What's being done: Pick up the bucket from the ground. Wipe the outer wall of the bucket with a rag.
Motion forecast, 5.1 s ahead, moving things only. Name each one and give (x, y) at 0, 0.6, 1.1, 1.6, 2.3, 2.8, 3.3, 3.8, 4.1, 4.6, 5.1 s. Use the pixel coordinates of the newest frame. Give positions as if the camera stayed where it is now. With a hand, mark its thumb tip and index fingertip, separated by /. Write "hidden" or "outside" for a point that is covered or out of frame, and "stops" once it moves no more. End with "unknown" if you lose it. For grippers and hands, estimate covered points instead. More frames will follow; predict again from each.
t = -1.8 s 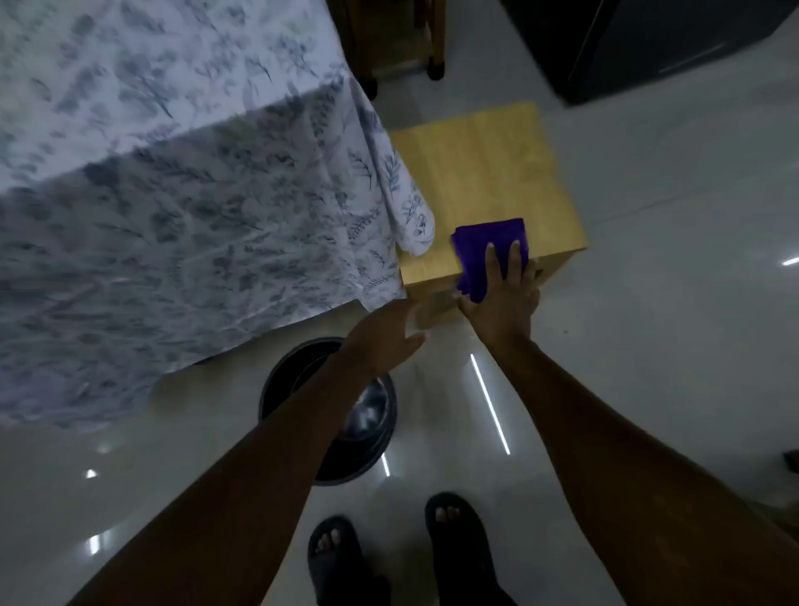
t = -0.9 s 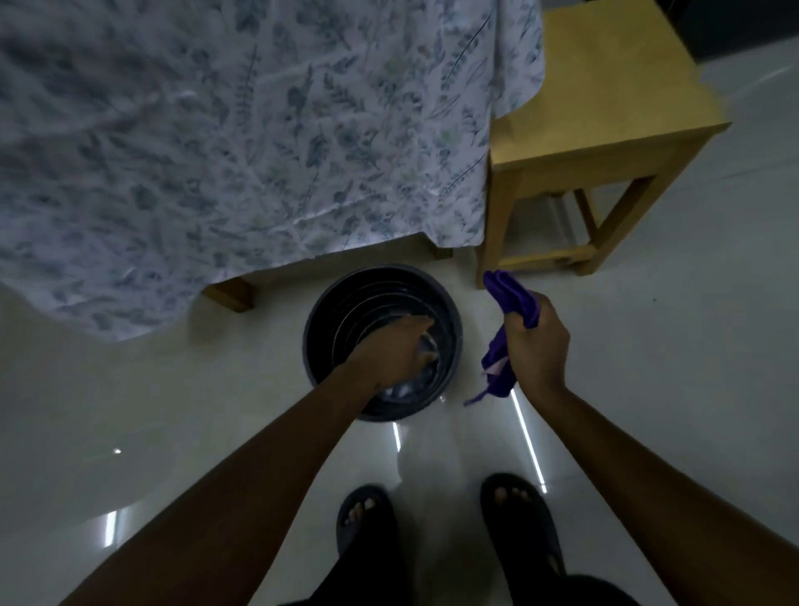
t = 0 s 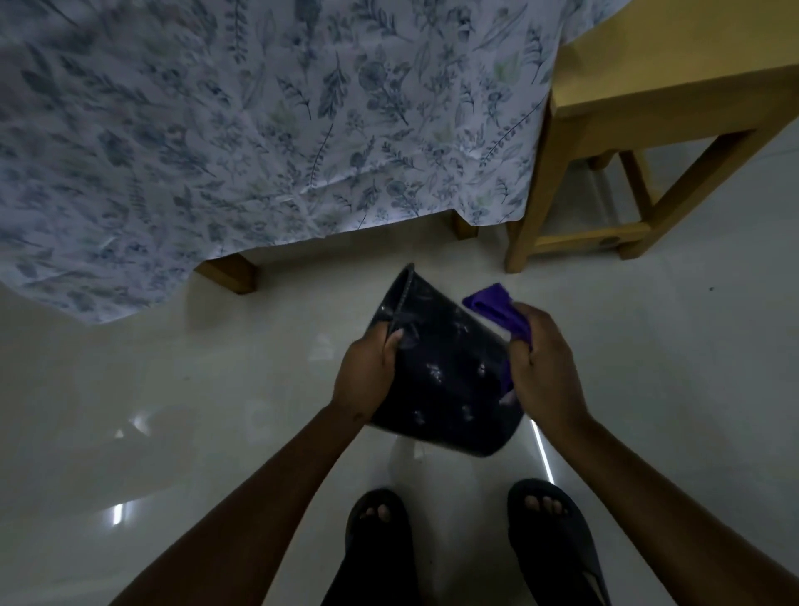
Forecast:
black plastic bucket: (443, 366) (432, 383) (432, 380) (437, 381) (437, 391) (439, 384) (443, 395) stops
purple rag: (504, 327) (456, 370) (454, 375) (453, 385) (441, 376) (455, 362) (459, 369) (461, 377) (445, 388) (455, 389) (463, 384)
left hand: (400, 329)/(401, 338) (375, 329)/(379, 344) (377, 326)/(379, 348) (376, 332)/(381, 350) (380, 331)/(382, 351) (384, 318)/(387, 338) (382, 340)/(382, 348) (378, 319)/(381, 335) (382, 322)/(384, 337) (384, 339)/(389, 335) (392, 315)/(396, 321)
right hand: (517, 332)/(512, 299) (443, 337)/(452, 307) (439, 364)/(449, 327) (436, 385)/(442, 343) (427, 341)/(434, 312) (446, 324)/(454, 301) (440, 327)/(442, 310) (453, 338)/(460, 315) (426, 369)/(427, 335) (443, 364)/(446, 331) (439, 379)/(449, 341)

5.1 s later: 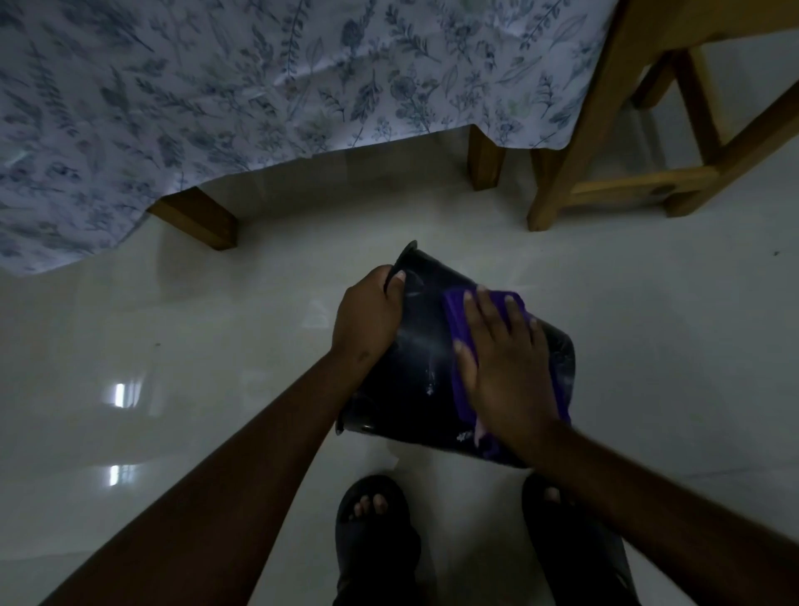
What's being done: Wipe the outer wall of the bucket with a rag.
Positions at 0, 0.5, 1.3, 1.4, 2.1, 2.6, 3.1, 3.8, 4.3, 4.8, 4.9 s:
black plastic bucket: (452, 365) (462, 339) (465, 340) (468, 334) (477, 321) (480, 339) (470, 349) (475, 336) (473, 337) (473, 348) (481, 339)
purple rag: (484, 357) (501, 352) (490, 323) (506, 355) (502, 313) (510, 315) (498, 327) (495, 347) (495, 347) (500, 331) (500, 307)
left hand: (397, 268)/(402, 278) (395, 281)/(399, 294) (401, 263)/(398, 289) (401, 263)/(399, 289) (412, 279)/(412, 288) (417, 262)/(418, 292) (416, 266)/(415, 296) (416, 260)/(418, 288) (418, 260)/(417, 288) (439, 258)/(432, 273) (429, 275)/(425, 283)
right hand: (455, 350)/(468, 303) (463, 350)/(471, 303) (494, 276)/(505, 248) (464, 354)/(474, 304) (499, 278)/(508, 245) (505, 270)/(515, 249) (498, 282)/(514, 259) (455, 338)/(471, 290) (452, 350)/(458, 301) (478, 313)/(481, 270) (494, 279)/(500, 242)

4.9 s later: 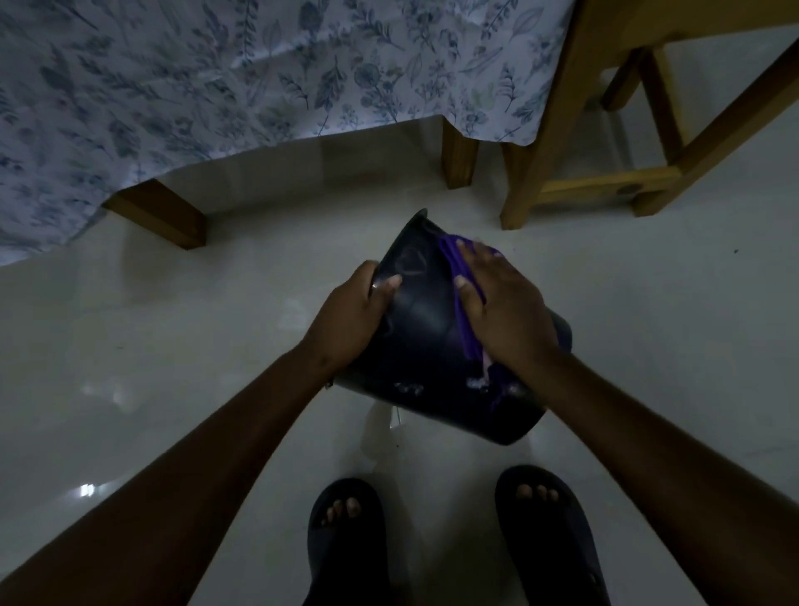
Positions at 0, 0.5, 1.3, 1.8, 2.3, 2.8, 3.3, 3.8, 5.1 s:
black plastic bucket: (449, 337) (451, 336) (444, 338) (449, 321) (443, 336) (437, 345) (428, 358) (434, 345) (448, 321)
purple rag: (469, 305) (463, 312) (467, 323) (489, 306) (468, 319) (460, 327) (465, 337) (479, 349) (478, 307)
left hand: (396, 274)/(393, 282) (393, 262)/(390, 285) (399, 241)/(393, 262) (397, 265)/(398, 274) (393, 245)/(390, 272) (386, 251)/(382, 281) (379, 262)/(373, 293) (384, 245)/(378, 277) (385, 263)/(383, 275)
right hand: (462, 277)/(469, 240) (455, 282)/(466, 243) (441, 302)/(448, 259) (472, 289)/(481, 248) (465, 290)/(471, 253) (461, 290)/(475, 256) (462, 307)/(472, 281) (451, 340)/(463, 295) (467, 290)/(477, 249)

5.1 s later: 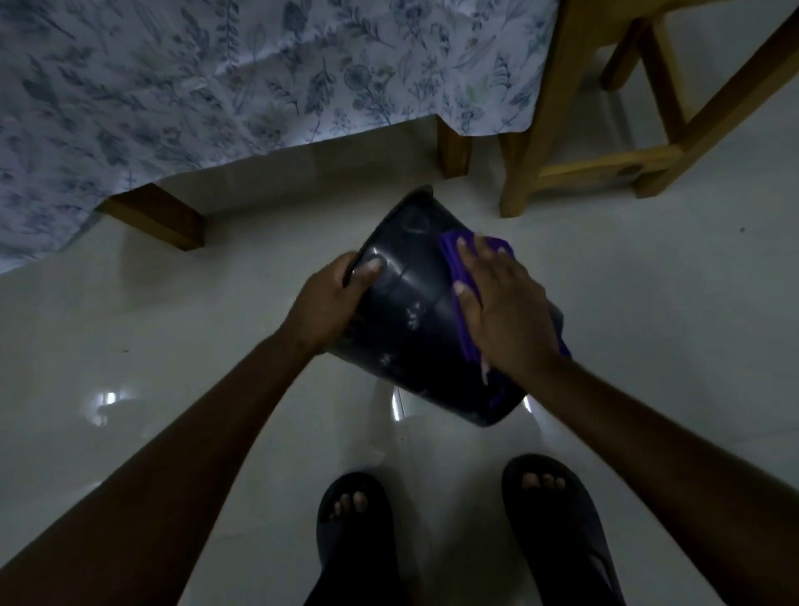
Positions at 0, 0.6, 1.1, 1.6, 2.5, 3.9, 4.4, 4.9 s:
black plastic bucket: (444, 312) (448, 308) (444, 308) (445, 306) (446, 332) stops
purple rag: (474, 297) (473, 294) (487, 333) (477, 333) (490, 333) (479, 362) (476, 359) (480, 343)
left hand: (377, 257)/(377, 269) (373, 246)/(374, 275) (374, 247)/(372, 280) (377, 243)/(377, 273) (387, 251)/(384, 276) (382, 255)/(376, 284) (378, 258)/(373, 287) (396, 243)/(393, 267)
right hand: (462, 280)/(472, 239) (468, 278)/(483, 235) (447, 335)/(451, 286) (431, 344)/(431, 293) (464, 328)/(468, 281) (435, 362)/(442, 309) (432, 360)/(437, 304) (437, 342)/(440, 292)

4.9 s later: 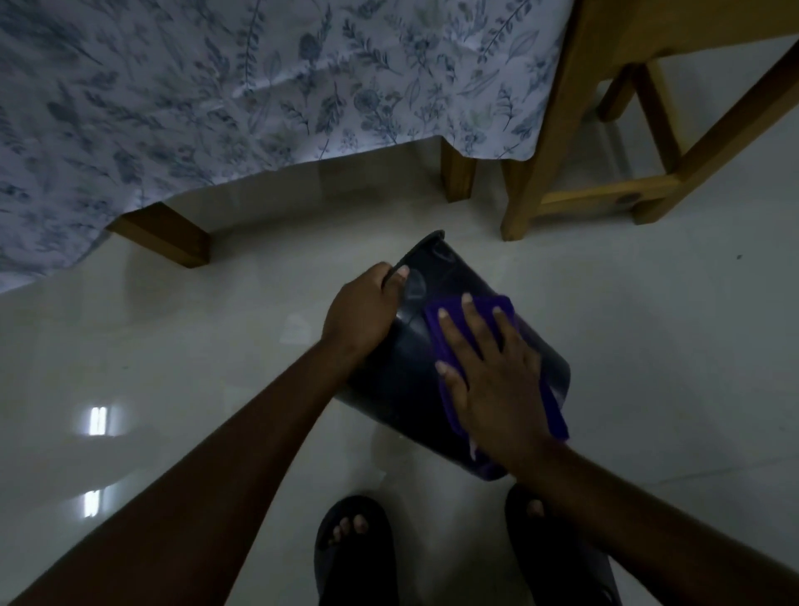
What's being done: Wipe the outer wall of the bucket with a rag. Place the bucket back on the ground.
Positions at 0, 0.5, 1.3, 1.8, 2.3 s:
black plastic bucket: (452, 357) (454, 334) (441, 348) (353, 279) (365, 300)
purple rag: (487, 367) (479, 351) (466, 325) (499, 331) (489, 347)
left hand: (405, 266)/(401, 289) (393, 265)/(397, 289) (398, 300)/(385, 303) (393, 363)/(408, 341) (446, 387)/(434, 375)
right hand: (445, 365)/(447, 315) (439, 356)/(436, 306) (463, 297)/(454, 255) (509, 292)/(510, 244) (500, 314)/(497, 261)

